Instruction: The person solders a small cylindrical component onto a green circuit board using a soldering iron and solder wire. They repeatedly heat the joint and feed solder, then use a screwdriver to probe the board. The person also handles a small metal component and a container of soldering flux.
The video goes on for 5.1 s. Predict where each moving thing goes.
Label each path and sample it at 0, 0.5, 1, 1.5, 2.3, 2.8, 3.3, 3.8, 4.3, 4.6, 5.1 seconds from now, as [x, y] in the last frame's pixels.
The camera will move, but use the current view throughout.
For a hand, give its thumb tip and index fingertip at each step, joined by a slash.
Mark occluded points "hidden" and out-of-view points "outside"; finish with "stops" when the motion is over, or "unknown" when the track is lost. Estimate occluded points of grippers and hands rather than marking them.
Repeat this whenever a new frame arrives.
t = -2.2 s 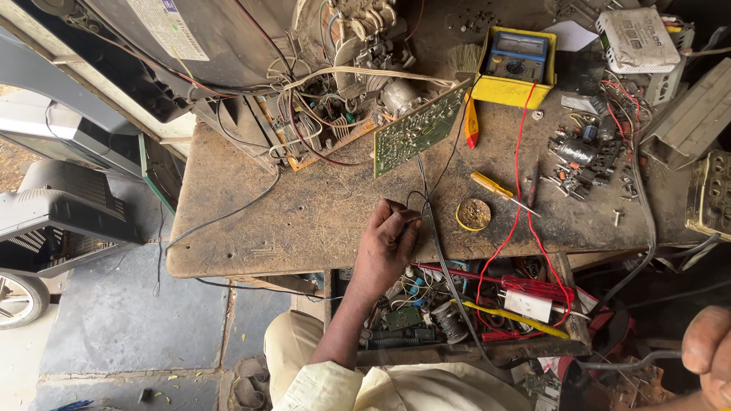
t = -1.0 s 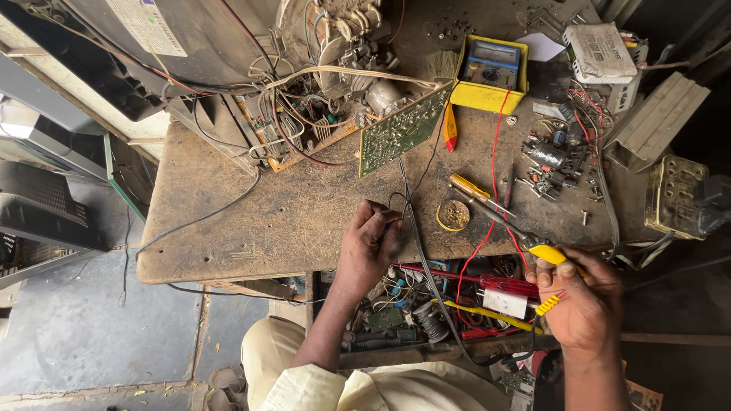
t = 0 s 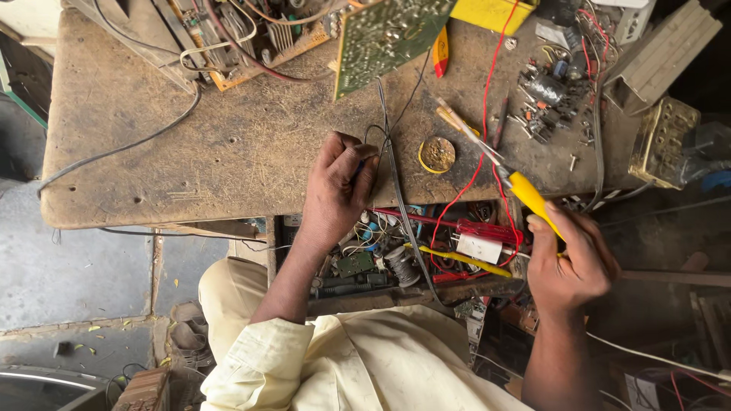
yellow-handled soldering iron: [520, 185] [515, 180] [543, 196] [609, 172] [525, 145] [508, 158] [508, 163] [530, 160] [528, 151] [516, 144] [507, 144]
small blue component: hidden hidden hidden [329, 162] [313, 139] [295, 167] [298, 171] [296, 172] [294, 144] [304, 132] [310, 135]
left hand: [373, 160]/[374, 151] [377, 161]/[376, 152] [367, 163]/[369, 151] [349, 153]/[348, 144] [347, 112]/[320, 83] [310, 153]/[298, 138] [313, 157]/[300, 141] [310, 161]/[297, 143] [327, 115]/[308, 94] [344, 103]/[326, 75] [345, 104]/[330, 82]
right hand: [543, 211]/[553, 204] [535, 209]/[546, 199] [564, 217]/[564, 198] [624, 202]/[637, 188] [542, 168]/[547, 154] [536, 177]/[546, 168] [536, 180]/[546, 172] [563, 187]/[570, 174] [540, 180]/[548, 165] [527, 172]/[535, 155] [520, 172]/[526, 154]

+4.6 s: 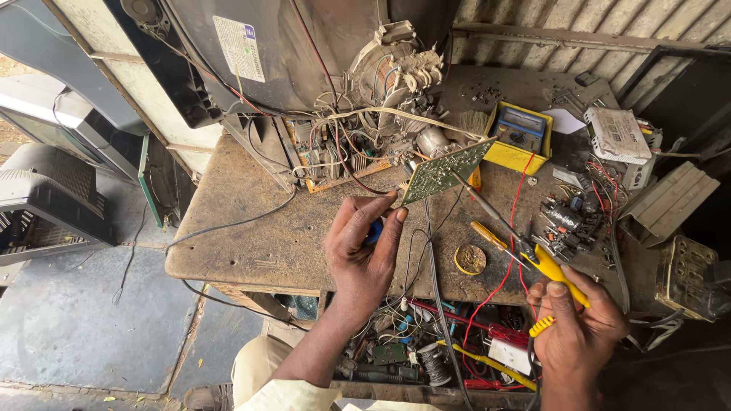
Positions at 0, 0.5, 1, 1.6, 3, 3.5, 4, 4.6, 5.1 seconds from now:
yellow-handled soldering iron: [544, 263] [535, 261] [527, 262] [527, 259] [517, 253] [516, 244] [537, 236] [594, 201] [620, 158]
right hand: [555, 288]/[561, 273] [549, 287]/[553, 272] [543, 287]/[545, 272] [546, 284]/[548, 271] [533, 275]/[532, 260] [528, 264]/[536, 246] [554, 252]/[562, 244] [635, 220]/[634, 199] [663, 151]/[649, 139]

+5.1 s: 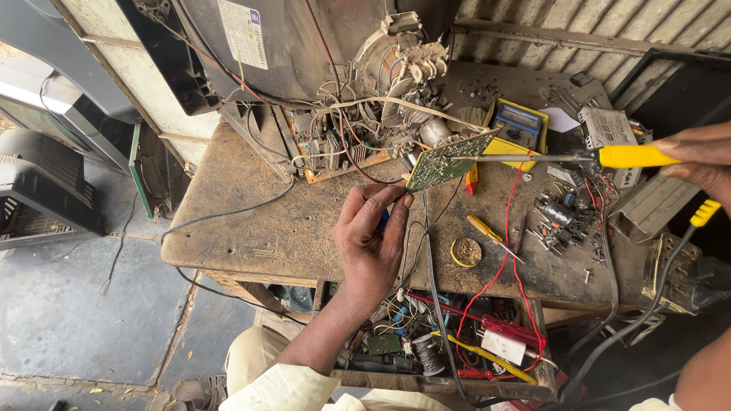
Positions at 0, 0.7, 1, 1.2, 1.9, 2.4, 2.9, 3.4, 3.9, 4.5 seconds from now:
yellow-handled soldering iron: [612, 156] [628, 157] [630, 153] [629, 157] [626, 162] [627, 164] [627, 165] [628, 168] [634, 158] [653, 163]
small blue component: [384, 217] [401, 226] [415, 207] [417, 204] [420, 199] [424, 200] [425, 200] [423, 203] [387, 231] [348, 229]
left hand: [408, 200]/[402, 188] [417, 206]/[413, 182] [426, 187]/[418, 161] [428, 183]/[418, 156] [435, 178]/[421, 158] [435, 177]/[422, 156] [434, 177]/[422, 155] [437, 179]/[419, 152] [404, 206]/[384, 192] [363, 207]/[346, 195]
right hand: [654, 149]/[640, 138] [660, 147]/[649, 135] [655, 138]/[644, 159] [669, 137]/[660, 155] [667, 163]/[649, 143] [665, 154]/[653, 144] [666, 160]/[655, 153] [677, 161]/[667, 148] [686, 136]/[680, 144] [700, 134]/[693, 138]

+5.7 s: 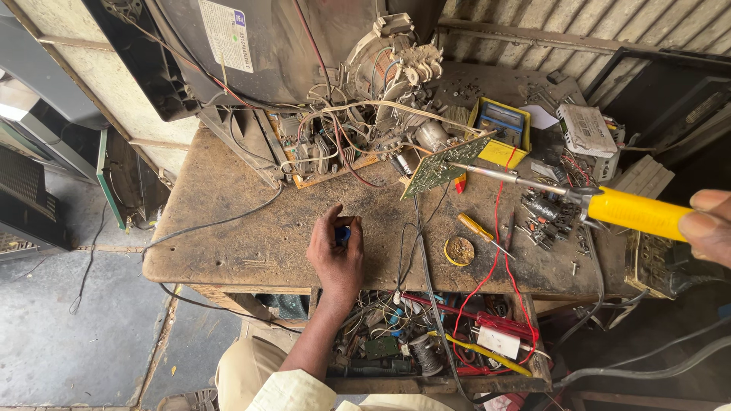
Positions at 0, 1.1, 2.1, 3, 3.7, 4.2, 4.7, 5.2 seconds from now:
yellow-handled soldering iron: [605, 207] [579, 243] [562, 253] [569, 250] [587, 271] [577, 282] [573, 274] [540, 252]
right hand: [672, 207]/[668, 195] [643, 306]/[650, 268] [626, 336]/[623, 296] [631, 325]/[625, 291] [628, 301]/[621, 289] [601, 303]/[591, 289] [598, 297]/[589, 285] [567, 273]/[564, 265]

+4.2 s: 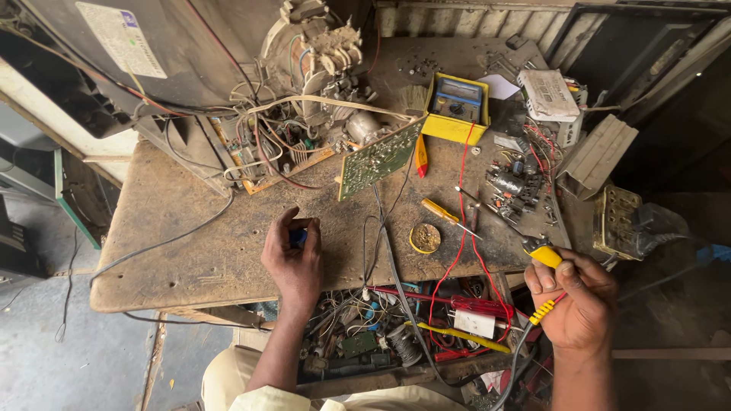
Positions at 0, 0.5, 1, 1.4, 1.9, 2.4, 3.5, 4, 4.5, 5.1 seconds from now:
yellow-handled soldering iron: [543, 253] [536, 247] [501, 229] [558, 234] [647, 276] [584, 231] stops
yellow-handled screwdriver: [448, 216] [448, 216] [448, 216] [448, 216] [448, 216] [448, 216] [493, 202] [473, 230] [461, 237] [458, 240]
right hand: [568, 271]/[558, 258] [564, 265]/[555, 255] [532, 246]/[528, 239] [592, 252]/[585, 251] [671, 307]/[679, 293] [588, 248]/[596, 247] [477, 215]/[484, 206] [456, 234]/[468, 225] [444, 243]/[456, 232] [439, 241]/[455, 234]

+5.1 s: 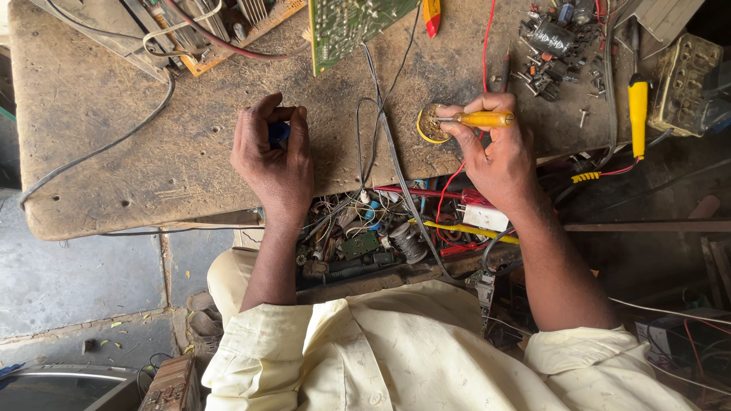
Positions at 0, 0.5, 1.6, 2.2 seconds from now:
yellow-handled screwdriver: [477, 119] [510, 109] [468, 21] [465, 23]
right hand: [450, 122]/[471, 111] [484, 111]/[499, 103] [474, 31]/[484, 16] [466, 34]/[481, 19]

